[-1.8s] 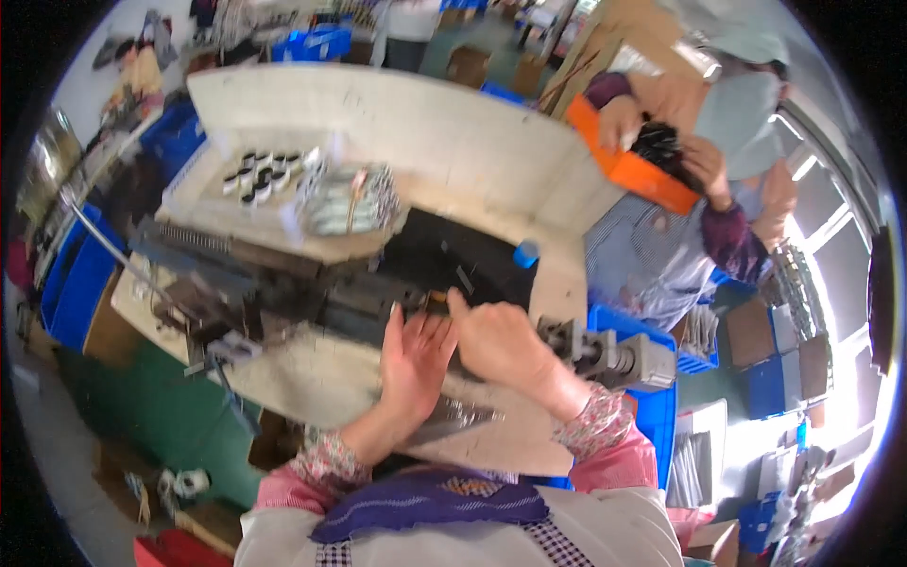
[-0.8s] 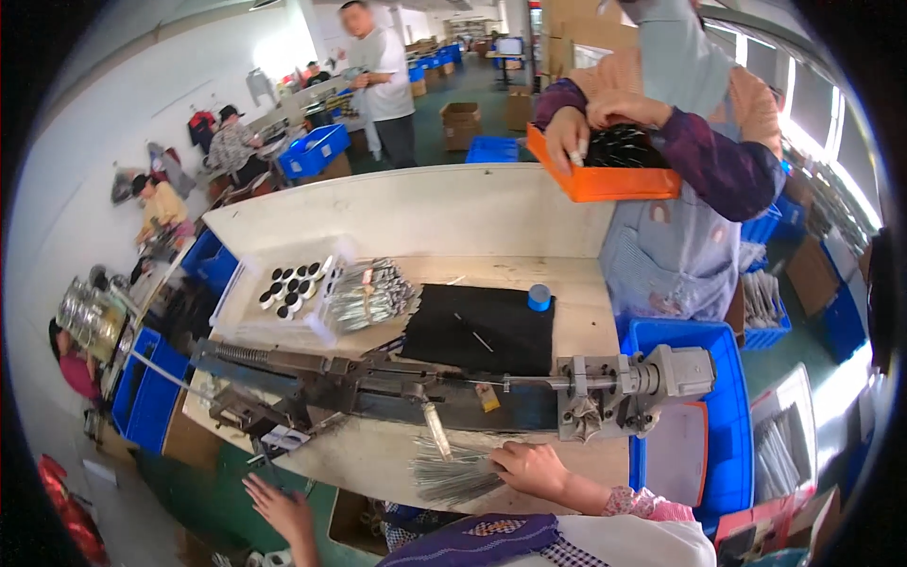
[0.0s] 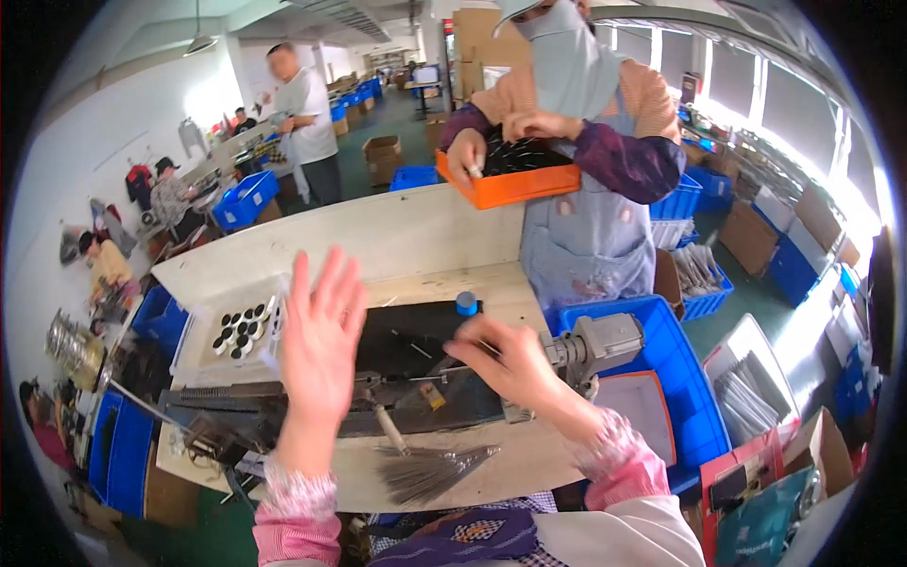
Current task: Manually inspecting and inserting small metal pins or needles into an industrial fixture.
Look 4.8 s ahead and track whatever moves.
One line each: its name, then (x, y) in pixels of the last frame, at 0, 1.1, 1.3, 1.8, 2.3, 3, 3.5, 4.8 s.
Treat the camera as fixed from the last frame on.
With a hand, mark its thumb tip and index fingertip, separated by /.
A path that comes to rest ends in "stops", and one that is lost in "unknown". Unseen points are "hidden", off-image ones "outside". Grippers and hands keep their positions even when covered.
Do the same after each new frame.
flat grey metal plate: (445, 364) hidden hidden (417, 392) (412, 413) hidden hidden hidden
cream clamp lever handle: (390, 428) (390, 428) (390, 428) (390, 428) (311, 433) (313, 431) (313, 431) (379, 433)
thin metal wire pin: (425, 337) (398, 397) (360, 464) (380, 411) (267, 428) (423, 393) (398, 382) (361, 388)
left hand: (281, 298)/(310, 250) (399, 423)/(411, 431) (363, 466)/(376, 470) (399, 436)/(411, 445) (284, 449)/(285, 452) (441, 403)/(439, 406) (391, 396)/(391, 396) (399, 438)/(391, 429)
right hand: (454, 351)/(465, 347) (394, 404)/(395, 401) (443, 415)/(432, 396) (435, 391)/(429, 385) (434, 412)/(426, 406) (444, 396)/(445, 378) (417, 393)/(420, 385) (380, 392)/(384, 387)

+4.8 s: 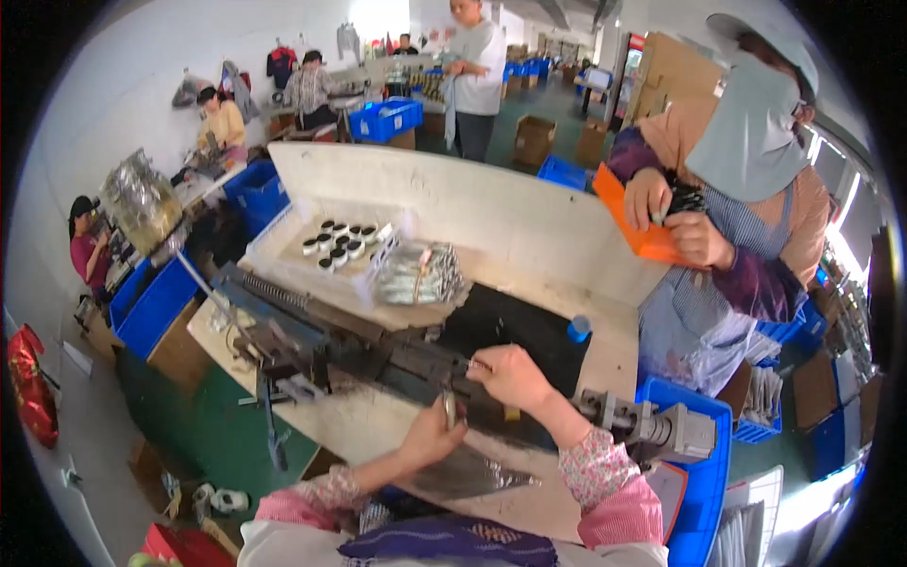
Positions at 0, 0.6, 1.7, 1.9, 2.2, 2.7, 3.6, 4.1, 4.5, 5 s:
flat grey metal plate: hidden hidden hidden hidden hidden hidden (518, 347) (493, 377) (493, 366) (482, 376)
small yellow channel block: (512, 412) (513, 394) (519, 418) (520, 426) (521, 439) (524, 464) (503, 376) (488, 367) (490, 374) (486, 364)
blue-handled lever: (276, 448) (276, 413) (296, 439) stops
thin metal wire pin: (473, 369) (497, 382) stops
left hand: (462, 420)/(459, 409) (283, 422)/(267, 410) (421, 390)/(431, 404) (532, 397)/(528, 418) (529, 390)/(530, 407) (504, 376)/(507, 391) (487, 376)/(502, 397) (451, 360)/(505, 367) stops
right hand: (472, 372)/(478, 368) (505, 399)/(518, 386) (519, 411)/(528, 406) (523, 405)/(524, 408) (516, 408)/(515, 411) (530, 462)/(537, 455) (510, 368)/(504, 369) (521, 386)/(507, 355) (512, 372)/(507, 363) (506, 376)/(500, 369)

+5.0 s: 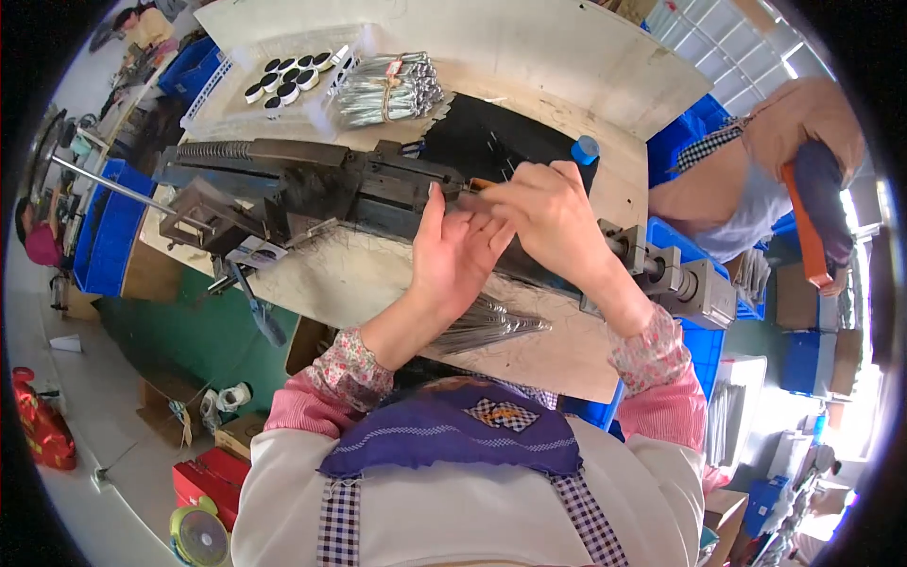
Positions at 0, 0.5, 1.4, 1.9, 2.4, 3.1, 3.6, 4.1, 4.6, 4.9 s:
flat grey metal plate: (479, 203) (518, 170) hidden hidden (616, 286) (529, 227) (560, 155) (511, 195) (489, 181) (487, 201)
small yellow channel block: (482, 187) (486, 197) (520, 234) stops
cream clamp lever handle: (446, 254) (446, 254) (446, 254) (446, 254) (446, 254) (408, 212) (361, 227) (371, 217) (386, 204) (444, 251)
blue-handled lever: (266, 323) (266, 323) (266, 323) (191, 348) (254, 334) stops
thin metal wire pin: (518, 210) (518, 210) (518, 210) (518, 210) (518, 210) (524, 171) (528, 146) hidden hidden hidden
thin metal wire pin: hidden hidden hidden (542, 305) (531, 307) (540, 258) (545, 229) (473, 188) (471, 176) (482, 186)
left hand: (431, 183)/(499, 189) (422, 190)/(486, 189) (488, 282)/(510, 259) (206, 342)/(169, 335) (491, 335)/(487, 332) (358, 215)/(368, 223) (538, 247)/(529, 254) (436, 204)/(448, 191) (368, 173)/(420, 195) (456, 265)/(447, 245)
right hand: (511, 202)/(502, 193) (530, 190)/(524, 165) (502, 318)/(513, 314) (564, 304)/(567, 296) (579, 270)/(572, 263) (546, 228)/(535, 217) (541, 185)/(552, 172) (489, 199)/(488, 187) (475, 189)/(472, 184) (476, 206)/(482, 205)

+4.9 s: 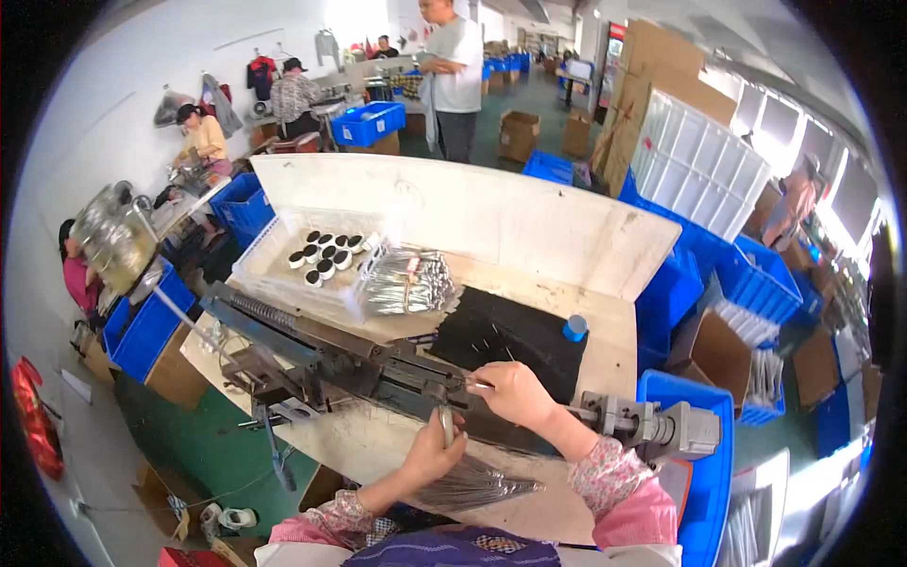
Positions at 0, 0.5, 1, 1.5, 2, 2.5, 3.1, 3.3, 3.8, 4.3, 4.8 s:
thin metal wire pin: (475, 375) (489, 389) stops
left hand: (459, 436)/(452, 419) (321, 401)/(341, 414) (326, 403)/(341, 412) (327, 405)/(338, 415) (386, 415)/(399, 436) (507, 402)/(506, 430) (530, 394)/(532, 417) (530, 394)/(528, 418) (533, 390)/(532, 412) (488, 382)/(496, 401) (498, 385)/(504, 406)
right hand: (473, 389)/(478, 388) (507, 401)/(523, 390) (498, 413)/(522, 394) (499, 419)/(514, 401) (509, 417)/(515, 409) (510, 415)/(518, 404) (514, 412)/(517, 413) (516, 415)/(520, 409) (516, 416)/(521, 408) (511, 409)/(520, 400) (515, 424)/(524, 413)

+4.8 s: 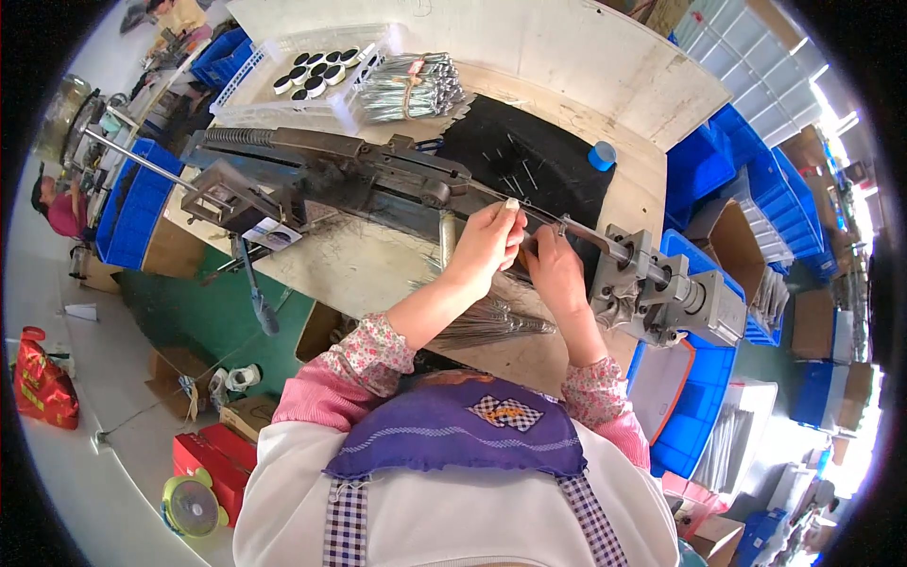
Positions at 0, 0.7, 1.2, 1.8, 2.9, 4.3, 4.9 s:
small yellow channel block: (527, 252) (498, 198) (521, 202) (513, 202) stops
left hand: (515, 201)/(521, 227) (504, 201)/(513, 221) (484, 188)/(530, 204) (476, 187)/(532, 191) stops
right hand: (528, 254)/(539, 242) (517, 197)/(512, 195) (515, 177)/(522, 196) (534, 177)/(518, 164) (538, 174)/(520, 156) stops

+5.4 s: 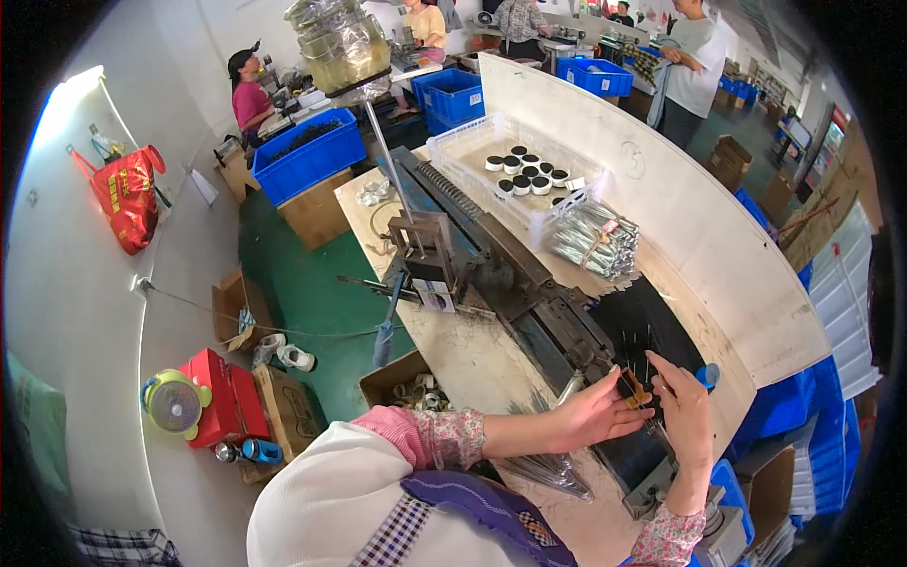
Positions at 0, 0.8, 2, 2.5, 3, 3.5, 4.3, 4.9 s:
flat grey metal plate: hidden hidden (637, 381) (605, 379) (613, 376) (621, 373) stops
small yellow channel block: (633, 388) (632, 393) (623, 376) (622, 372) (622, 377) stops
left hand: (613, 366)/(649, 383) (609, 364)/(651, 382) (592, 346)/(632, 376) (590, 354)/(628, 379) (585, 351)/(612, 382) (587, 351)/(625, 374) (583, 351)/(614, 376) (583, 346)/(621, 371)
right hand: (659, 383)/(654, 356) (664, 374)/(674, 339) (645, 391)/(644, 386) (627, 392)/(627, 384) (638, 381)/(638, 375) (633, 385)/(635, 377) (634, 373)/(633, 367) (635, 381)/(634, 375)

